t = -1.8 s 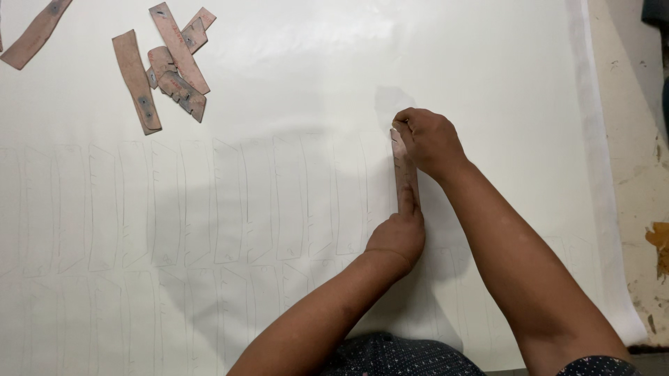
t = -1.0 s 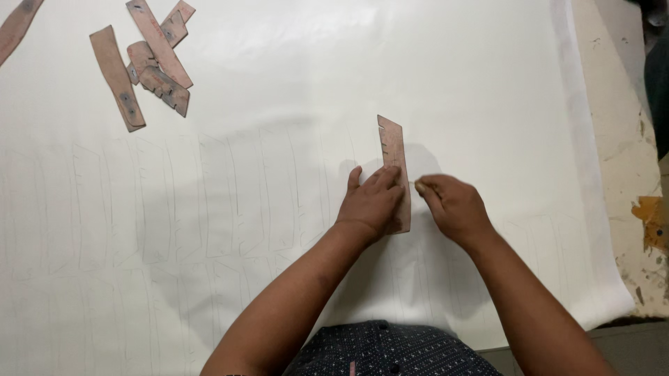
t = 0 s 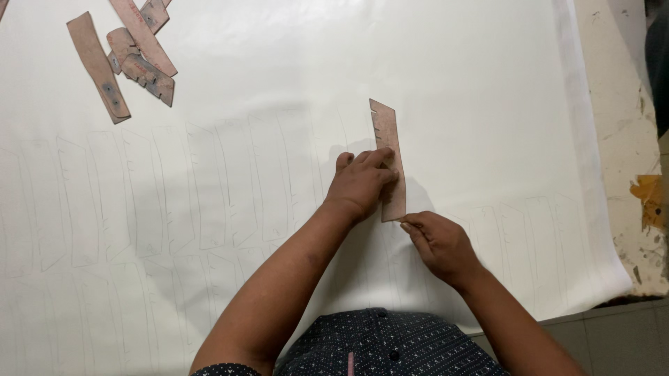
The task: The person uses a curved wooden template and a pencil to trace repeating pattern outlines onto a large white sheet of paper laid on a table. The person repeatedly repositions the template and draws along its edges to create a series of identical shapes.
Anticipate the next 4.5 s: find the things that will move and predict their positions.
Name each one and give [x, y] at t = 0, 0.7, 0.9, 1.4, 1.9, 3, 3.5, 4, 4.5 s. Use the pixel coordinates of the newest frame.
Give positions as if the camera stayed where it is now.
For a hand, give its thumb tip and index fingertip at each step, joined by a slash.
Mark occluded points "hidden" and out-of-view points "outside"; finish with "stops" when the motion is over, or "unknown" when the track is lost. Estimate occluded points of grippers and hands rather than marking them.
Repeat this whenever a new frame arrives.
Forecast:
curved notched brown template: [389, 162] [387, 161] [388, 159] [428, 149] [453, 149] [406, 149] stops
thin yellow pencil: [405, 220] [400, 172] [417, 168] [457, 160] [466, 189] [432, 186] stops
left hand: [382, 188]/[395, 181] [371, 176]/[394, 166] [354, 177]/[368, 149] [352, 176]/[348, 155] [353, 173]/[339, 149] [399, 192]/[391, 156] [403, 199]/[393, 154] stops
right hand: [406, 227]/[405, 222] [397, 177]/[398, 175] [385, 186]/[408, 158] [444, 165]/[444, 158] [446, 197]/[468, 168] [417, 200]/[417, 171] stops

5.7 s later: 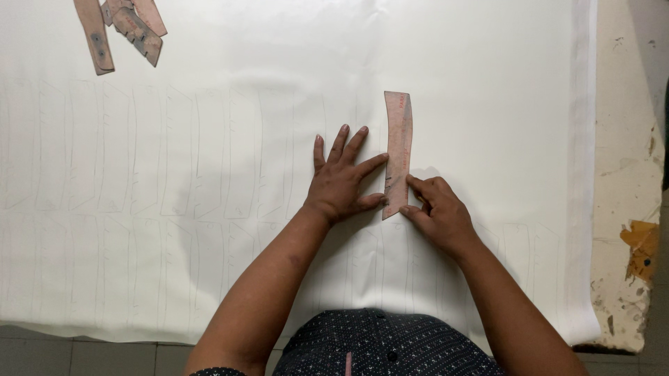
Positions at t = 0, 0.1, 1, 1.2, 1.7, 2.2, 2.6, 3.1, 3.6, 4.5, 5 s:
thin yellow pencil: [418, 194] [418, 194] [396, 157] [395, 147] [401, 82] [426, 88] [422, 195] [408, 216] [401, 207] [403, 179] [400, 159]
left hand: [387, 201]/[387, 156] [386, 201]/[386, 154] [408, 220]/[404, 206] [421, 200]/[415, 177] [415, 183]/[393, 150] [397, 184]/[403, 154] [385, 184]/[405, 155] [396, 196]/[403, 155] [396, 183]/[404, 159] [396, 162]/[404, 162] [389, 165]/[400, 159]
right hand: [403, 210]/[409, 177] [404, 210]/[409, 178] [387, 166]/[392, 167] [388, 154]/[392, 155] [392, 87]/[394, 86] [418, 87]/[422, 89] [422, 196]/[421, 198] [407, 218]/[406, 216] [401, 211]/[401, 207] [402, 182]/[403, 177] [401, 165]/[401, 162]

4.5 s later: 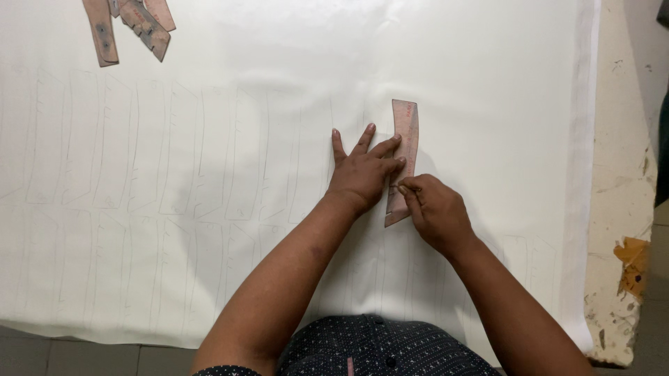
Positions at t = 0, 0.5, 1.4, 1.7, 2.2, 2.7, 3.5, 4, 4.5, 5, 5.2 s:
curved notched brown template: [405, 161] [402, 161] [431, 197] [429, 166] [424, 165] stops
thin yellow pencil: [403, 187] [401, 167] [466, 214] [450, 192] [447, 198] [448, 198] [448, 201] [448, 200] [443, 197] [420, 189] [415, 204]
left hand: [397, 170]/[404, 170] [389, 173]/[400, 166] [411, 182]/[424, 159] [412, 203]/[415, 161] [413, 201]/[415, 162] [414, 202]/[415, 163] [413, 203]/[415, 165] [412, 203]/[414, 164] [409, 202]/[421, 187] [438, 239]/[441, 222] [440, 248]/[448, 229]
right hand: [403, 190]/[404, 185] [402, 173]/[402, 169] [449, 223]/[444, 219] [435, 193]/[440, 185] [432, 203]/[434, 180] [432, 206]/[435, 183] [431, 208]/[435, 183] [430, 207]/[434, 182] [431, 206]/[435, 185] [419, 196]/[420, 201] [407, 210]/[409, 210]

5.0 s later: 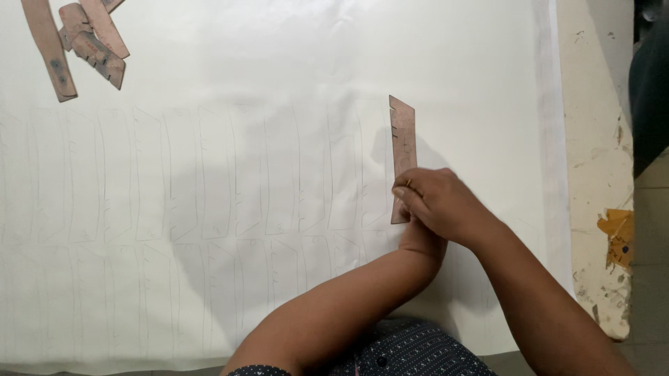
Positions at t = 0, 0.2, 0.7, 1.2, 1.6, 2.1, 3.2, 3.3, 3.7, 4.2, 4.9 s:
thin yellow pencil: [399, 184] [396, 200] [403, 165] [409, 131] [407, 126] [409, 110] [427, 104] [430, 107] [431, 185] [428, 224] [402, 220]
left hand: [430, 230]/[431, 213] [433, 238]/[439, 219] [425, 223]/[422, 207] [432, 181]/[402, 145] [431, 179]/[402, 146] [422, 178]/[407, 153] [404, 200]/[406, 184] [402, 194]/[407, 180] [394, 188]/[402, 172] [396, 184]/[403, 171] [393, 195]/[397, 178]
right hand: [399, 191]/[401, 195] [388, 206]/[392, 206] [397, 168]/[402, 169] [404, 132]/[405, 131] [401, 126]/[402, 125] [400, 112]/[402, 112] [423, 102]/[426, 102] [430, 105]/[430, 105] [429, 186]/[429, 184] [426, 227]/[426, 225] [399, 224]/[401, 221]

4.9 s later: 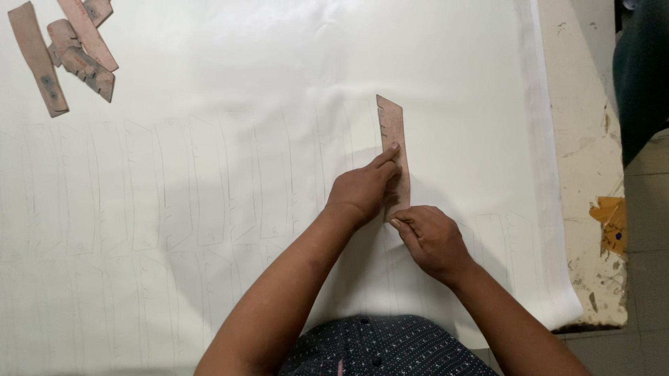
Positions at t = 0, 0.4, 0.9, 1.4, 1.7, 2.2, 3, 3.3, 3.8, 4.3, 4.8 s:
curved notched brown template: [395, 159] [394, 158] [433, 188] [423, 154] stops
thin yellow pencil: [397, 218] [435, 206] [472, 201] [447, 187] [447, 195] [448, 195] [448, 195] [448, 196] [460, 179] [424, 163] [423, 101]
left hand: [388, 194]/[391, 176] [396, 202]/[379, 186] [402, 166]/[414, 152] [414, 206]/[410, 153] [413, 206]/[410, 153] [414, 206]/[410, 153] [417, 206]/[412, 154] [416, 206]/[411, 153] [429, 206]/[423, 186] [427, 218]/[425, 206] [430, 207]/[426, 198]
right hand: [395, 222]/[396, 219] [428, 206]/[412, 209] [466, 203]/[451, 210] [429, 191]/[435, 185] [432, 199]/[434, 184] [431, 202]/[434, 184] [433, 201]/[434, 184] [437, 201]/[433, 183] [443, 173]/[441, 167] [416, 168]/[419, 170] [413, 105]/[414, 103]

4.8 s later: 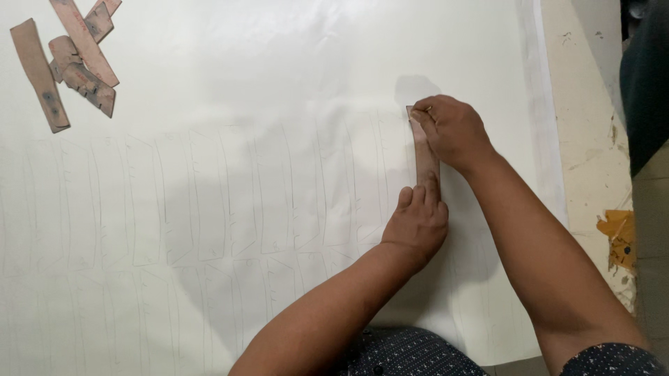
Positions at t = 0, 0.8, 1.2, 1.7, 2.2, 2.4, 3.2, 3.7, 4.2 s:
thin yellow pencil: [425, 111] [444, 99] [451, 174] [448, 221] [432, 223] [438, 216] [437, 200] [434, 188] [433, 179]
left hand: [433, 217]/[429, 208] [429, 218]/[427, 214] [433, 210]/[434, 191] [414, 206]/[426, 193] [414, 195]/[428, 193] [415, 196]/[427, 195] [416, 189]/[427, 194] [412, 178]/[434, 166] [387, 194]/[410, 162]
right hand: [415, 115]/[416, 112] [437, 96]/[440, 98] [449, 172]/[450, 172] [444, 225]/[443, 222] [429, 227]/[427, 223] [434, 220]/[433, 217] [432, 200]/[429, 197] [431, 191]/[431, 188] [427, 193]/[437, 174]

